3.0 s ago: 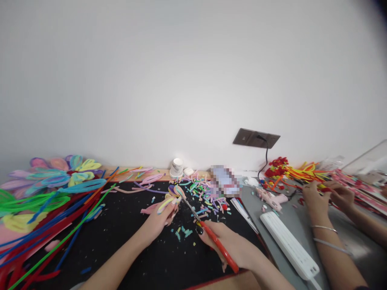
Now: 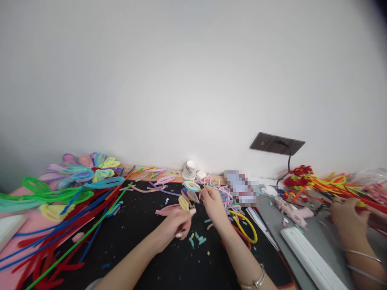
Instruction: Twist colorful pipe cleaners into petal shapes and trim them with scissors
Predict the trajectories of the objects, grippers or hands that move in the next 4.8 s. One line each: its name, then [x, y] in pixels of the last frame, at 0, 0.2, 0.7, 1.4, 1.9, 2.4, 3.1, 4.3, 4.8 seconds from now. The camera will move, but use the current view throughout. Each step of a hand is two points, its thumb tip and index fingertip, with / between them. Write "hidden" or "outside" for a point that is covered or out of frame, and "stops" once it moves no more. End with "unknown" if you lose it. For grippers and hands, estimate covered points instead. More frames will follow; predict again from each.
yellow and blue pipe cleaner petal: [192, 187] [167, 202] stops
purple and pink pipe cleaner pair: [155, 190] [155, 190] [155, 190] [145, 189] [157, 173] [184, 199] [187, 209] [191, 224] [193, 226]
left hand: [195, 208]/[183, 229] [204, 252]/[184, 261] [202, 262]/[183, 266] [203, 258]/[184, 263] [202, 245]/[187, 251] [186, 197]/[189, 206] [188, 201]/[188, 214] [191, 212]/[188, 224] [195, 216]/[190, 225]
right hand: [201, 190]/[201, 200] [190, 193]/[186, 202] [172, 188]/[171, 189] [151, 190]/[147, 189] [168, 174]/[162, 175] [185, 212]/[184, 220] [195, 196]/[191, 202] [189, 207]/[192, 207] [191, 205]/[195, 209]

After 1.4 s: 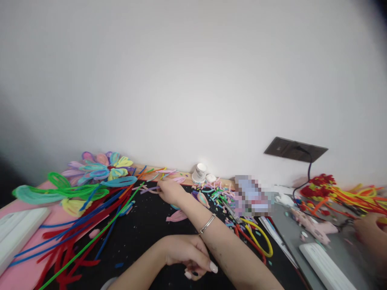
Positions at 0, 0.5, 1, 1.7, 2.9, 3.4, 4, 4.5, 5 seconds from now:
purple and pink pipe cleaner pair: [156, 190] [169, 175] [197, 204] [199, 214] [202, 230] [204, 232] [205, 231] [199, 214] [199, 214]
left hand: [218, 270]/[198, 272] [216, 255]/[201, 260] [199, 202]/[201, 211] [200, 206]/[199, 219] [202, 218]/[199, 230] [206, 222]/[202, 232] [205, 215]/[201, 230] [193, 207]/[197, 209] [193, 208]/[195, 212]
right hand: [162, 191]/[158, 190] [179, 176]/[174, 178] [198, 218]/[197, 226] [208, 201]/[203, 207] [201, 213]/[204, 212] [203, 211]/[207, 215] [206, 208]/[207, 208] [204, 215]/[203, 212] [203, 219]/[205, 220]

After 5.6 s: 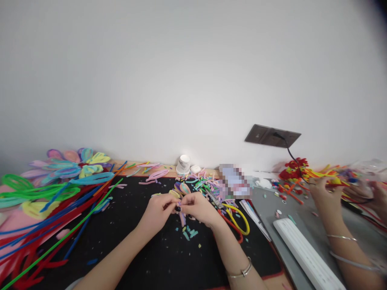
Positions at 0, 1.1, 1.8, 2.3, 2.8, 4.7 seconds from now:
purple and pink pipe cleaner pair: [181, 211] [182, 210] [183, 207] [181, 204] [180, 198] [180, 201]
left hand: [176, 203]/[179, 208] [177, 200]/[178, 202] [178, 198]/[178, 194] [180, 197]/[180, 186] [179, 200]/[182, 192] [183, 202]/[179, 207]
right hand: [180, 209]/[181, 212] [178, 207]/[182, 210] [178, 201]/[184, 202] [182, 196]/[181, 193] [179, 197]/[180, 197] [184, 201]/[186, 203]

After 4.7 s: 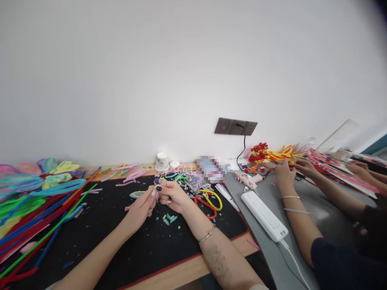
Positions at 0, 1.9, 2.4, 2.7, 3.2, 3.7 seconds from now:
left hand: [159, 192]/[157, 198] [158, 194]/[159, 194] [160, 194]/[161, 198] [162, 194]/[158, 204] stops

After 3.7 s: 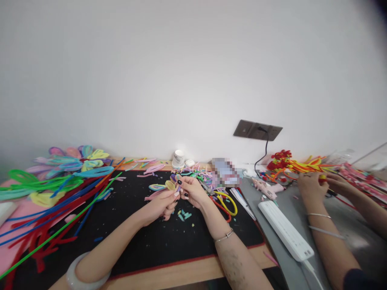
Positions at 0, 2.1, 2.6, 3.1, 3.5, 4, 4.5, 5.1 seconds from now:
purple and pink pipe cleaner pair: [177, 189] [167, 184] [166, 184] [160, 178] [152, 174] [136, 172] [153, 174] [169, 188]
orange pipe cleaner: [115, 168] hidden [123, 144] [160, 164] [164, 175] [181, 189] [190, 179] [181, 192]
left hand: [180, 192]/[176, 201] [169, 186]/[171, 188] [171, 183]/[168, 192] [168, 181]/[169, 180] [153, 171]/[159, 175] [140, 166]/[144, 172] [162, 174]/[161, 172] [172, 188]/[170, 200]

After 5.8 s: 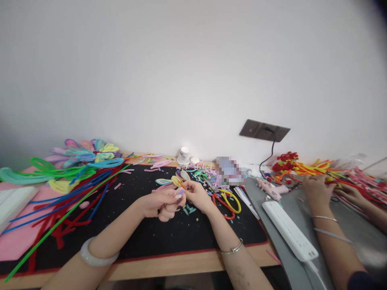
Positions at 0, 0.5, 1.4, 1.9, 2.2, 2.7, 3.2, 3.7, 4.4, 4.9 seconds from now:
purple and pink pipe cleaner pair: [180, 194] [190, 213] [181, 184] [182, 185] [181, 183] [183, 185] [183, 185] [184, 187] stops
orange pipe cleaner: [183, 185] [195, 176] [186, 182] [182, 181] [180, 181] [179, 181] [178, 181] [183, 185] [189, 192] [188, 189]
left hand: [182, 196]/[179, 206] [191, 216]/[185, 221] [183, 179]/[182, 189] [185, 183]/[182, 192] [181, 180]/[178, 190] [184, 184]/[181, 194] [184, 184]/[178, 193] [184, 186]/[176, 196] [186, 187]/[175, 197] [186, 187]/[179, 198]
right hand: [180, 192]/[182, 191] [194, 180]/[195, 173] [188, 184]/[187, 186] [187, 187]/[187, 186] [188, 192]/[183, 183] [187, 188]/[187, 185] [187, 186]/[185, 187] [190, 185]/[188, 182] [191, 189]/[190, 195] [190, 184]/[192, 192]

